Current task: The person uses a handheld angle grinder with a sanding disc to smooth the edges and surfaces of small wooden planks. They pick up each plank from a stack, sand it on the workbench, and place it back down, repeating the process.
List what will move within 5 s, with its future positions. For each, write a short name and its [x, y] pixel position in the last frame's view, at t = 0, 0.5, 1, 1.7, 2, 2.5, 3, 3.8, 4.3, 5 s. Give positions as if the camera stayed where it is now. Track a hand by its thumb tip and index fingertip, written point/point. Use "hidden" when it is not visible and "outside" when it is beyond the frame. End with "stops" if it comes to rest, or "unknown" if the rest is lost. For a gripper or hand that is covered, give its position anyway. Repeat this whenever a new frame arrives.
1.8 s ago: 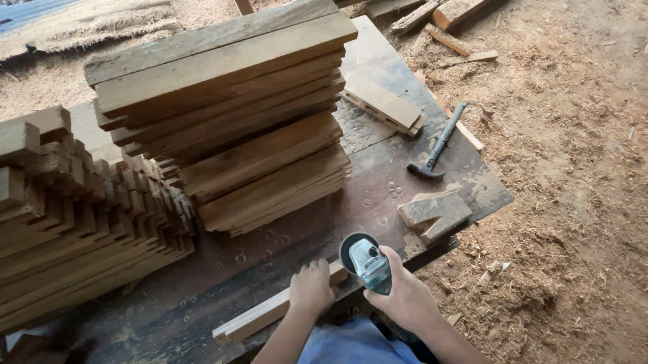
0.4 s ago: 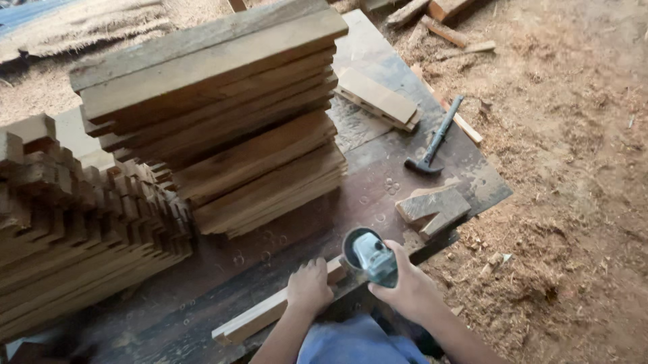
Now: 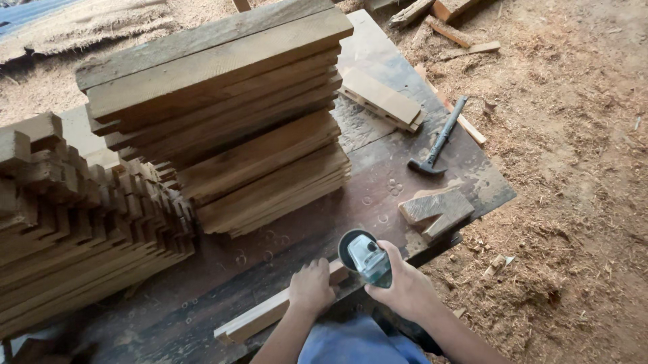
teal angle grinder: [377, 270] [401, 277] [378, 278] [378, 280] [381, 280] [384, 282] [410, 278] [396, 296] [390, 290] [401, 301]
left hand: [335, 291]/[324, 273] [328, 290]/[326, 267] [328, 290]/[322, 264] [326, 290]/[322, 265] [327, 291]/[323, 264] [328, 290]/[324, 265] [328, 285]/[319, 257] stops
right hand: [369, 290]/[382, 242] [391, 299]/[407, 248] [373, 302]/[380, 246] [376, 303]/[381, 251] [379, 303]/[384, 252] [379, 301]/[388, 251] [395, 296]/[414, 249] [394, 276]/[376, 285] [385, 271]/[369, 281] [399, 284]/[383, 296]

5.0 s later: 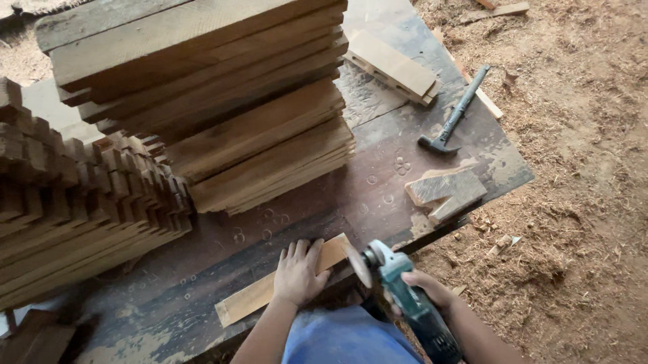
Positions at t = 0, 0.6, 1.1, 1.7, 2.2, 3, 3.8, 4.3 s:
teal angle grinder: [407, 293] [410, 279] [338, 278] [410, 275] [403, 295] [396, 288] [388, 274] [418, 290]
left hand: [329, 273]/[320, 240] [301, 278]/[289, 255] [275, 280]/[274, 264] [285, 286]/[283, 258] [283, 286]/[284, 262] [283, 287]/[283, 263] [284, 291]/[282, 263] [281, 279]/[280, 265]
right hand: [407, 276]/[388, 286] [390, 290]/[405, 241] [329, 301]/[345, 244] [393, 275]/[413, 238] [407, 276]/[386, 279] [394, 269]/[377, 275] [385, 250]/[369, 263] [403, 293]/[420, 258]

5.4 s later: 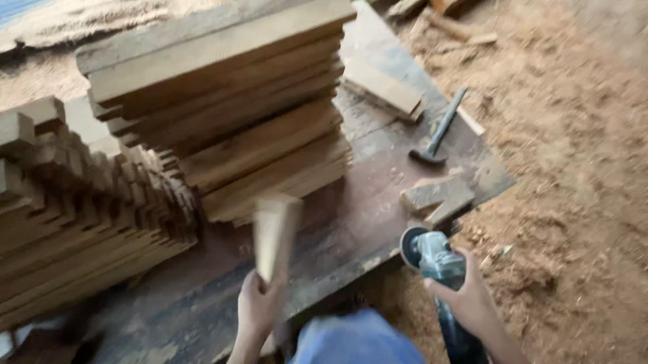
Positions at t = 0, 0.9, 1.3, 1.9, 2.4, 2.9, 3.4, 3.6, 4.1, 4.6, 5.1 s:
teal angle grinder: [446, 278] [425, 284] [396, 282] [383, 279] [427, 292] [403, 271] [386, 277] [385, 278] [380, 279] [381, 279] [391, 276]
short wooden plank with tenons: [273, 258] [282, 296] [279, 286] [280, 291] [282, 285] [284, 286] [287, 293] stops
left hand: [283, 280]/[273, 282] [292, 282]/[288, 265] [305, 290]/[295, 257] [306, 291]/[297, 258] [306, 280]/[297, 260] [310, 281]/[315, 254] [317, 281]/[319, 259] stops
right hand: [427, 282]/[455, 247] [418, 288]/[418, 258] [396, 261]/[379, 276] [378, 256]/[365, 274] [432, 277]/[409, 287] [389, 282]/[405, 239] [376, 299]/[395, 246] [376, 301]/[396, 251] [371, 301]/[391, 250] [372, 300]/[389, 252] [382, 297]/[398, 252]

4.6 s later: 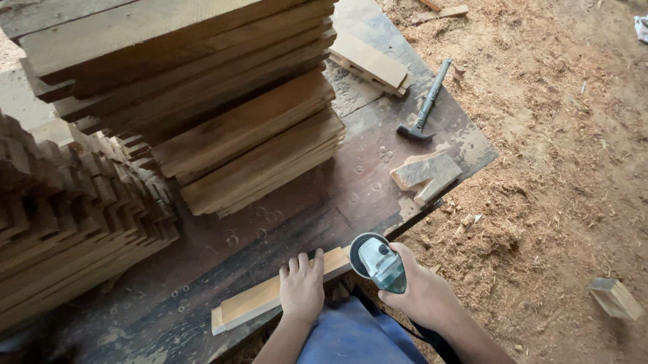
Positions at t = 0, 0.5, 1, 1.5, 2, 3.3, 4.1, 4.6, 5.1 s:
teal angle grinder: [389, 273] [398, 269] [389, 269] [414, 267] [382, 263] [377, 262] [379, 262] [384, 233] [407, 242]
short wooden plank with tenons: [282, 290] [286, 289] [286, 290] [289, 289] [276, 287] [274, 284] [276, 285] [263, 296] outside
left hand: [314, 276]/[317, 250] [314, 275]/[317, 249] [314, 274]/[317, 248] [314, 276]/[317, 252] [312, 279]/[302, 257] [312, 278]/[305, 257] [317, 280]/[306, 260] [280, 293]/[281, 280] outside
right hand: [382, 296]/[395, 244] [392, 292]/[403, 243] [382, 291]/[396, 239] [402, 285]/[420, 238] [372, 286]/[389, 232] [373, 286]/[383, 233] [372, 286]/[384, 235] [351, 259]/[373, 215] unknown

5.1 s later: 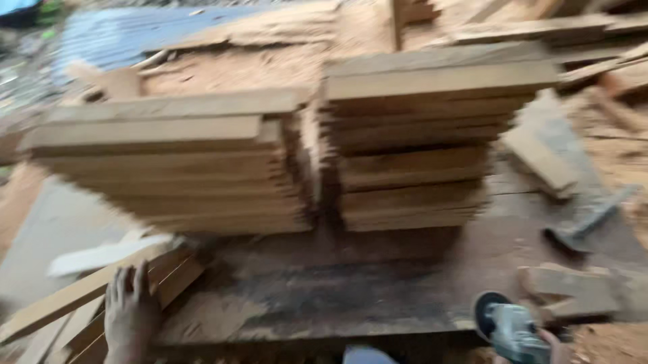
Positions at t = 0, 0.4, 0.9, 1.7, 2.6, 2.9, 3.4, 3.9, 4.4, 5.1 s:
teal angle grinder: [535, 352] outside outside [458, 321] [395, 318] [414, 323] [466, 327] [519, 340] [413, 316] [512, 330]
short wooden plank with tenons: [89, 288] hidden hidden [150, 267] [150, 267] [150, 267] hidden hidden hidden hidden
short wooden plank with tenons: [411, 198] [432, 203] [439, 311] [424, 303] [431, 301] [428, 300] [429, 300] [428, 302] [430, 300] [422, 310]
left hand: [162, 289]/[154, 267] [374, 225]/[356, 191] [385, 327]/[374, 299] [334, 279]/[371, 291] [340, 277]/[383, 291] [339, 278]/[379, 290] [340, 280]/[377, 289] [344, 280]/[380, 291] [345, 281]/[375, 291] [364, 305]/[369, 297]

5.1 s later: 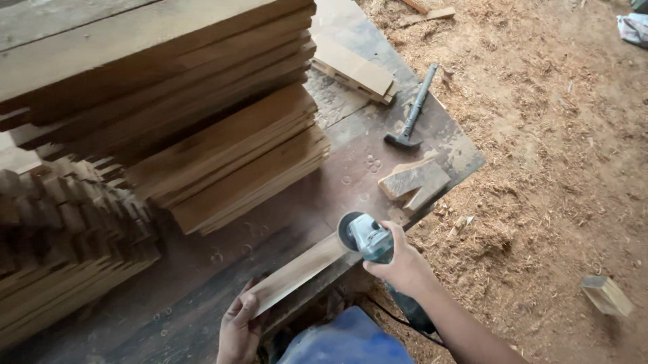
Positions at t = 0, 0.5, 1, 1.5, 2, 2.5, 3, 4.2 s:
teal angle grinder: [377, 246] [375, 261] [371, 253] [335, 270] [335, 272] [364, 255] [387, 240] [361, 248]
left hand: [251, 296]/[255, 282] [249, 294]/[252, 286] [249, 292]/[252, 281] [229, 289]/[254, 279] [257, 290]/[256, 277] [259, 291]/[256, 279] [257, 292]/[257, 282] [252, 291]/[257, 283]
right hand: [368, 266]/[388, 222] [365, 282]/[384, 235] [361, 274]/[382, 231] [329, 294]/[344, 243] [330, 299]/[338, 249] [360, 278]/[369, 229] [374, 260]/[393, 216] [357, 270]/[369, 223]

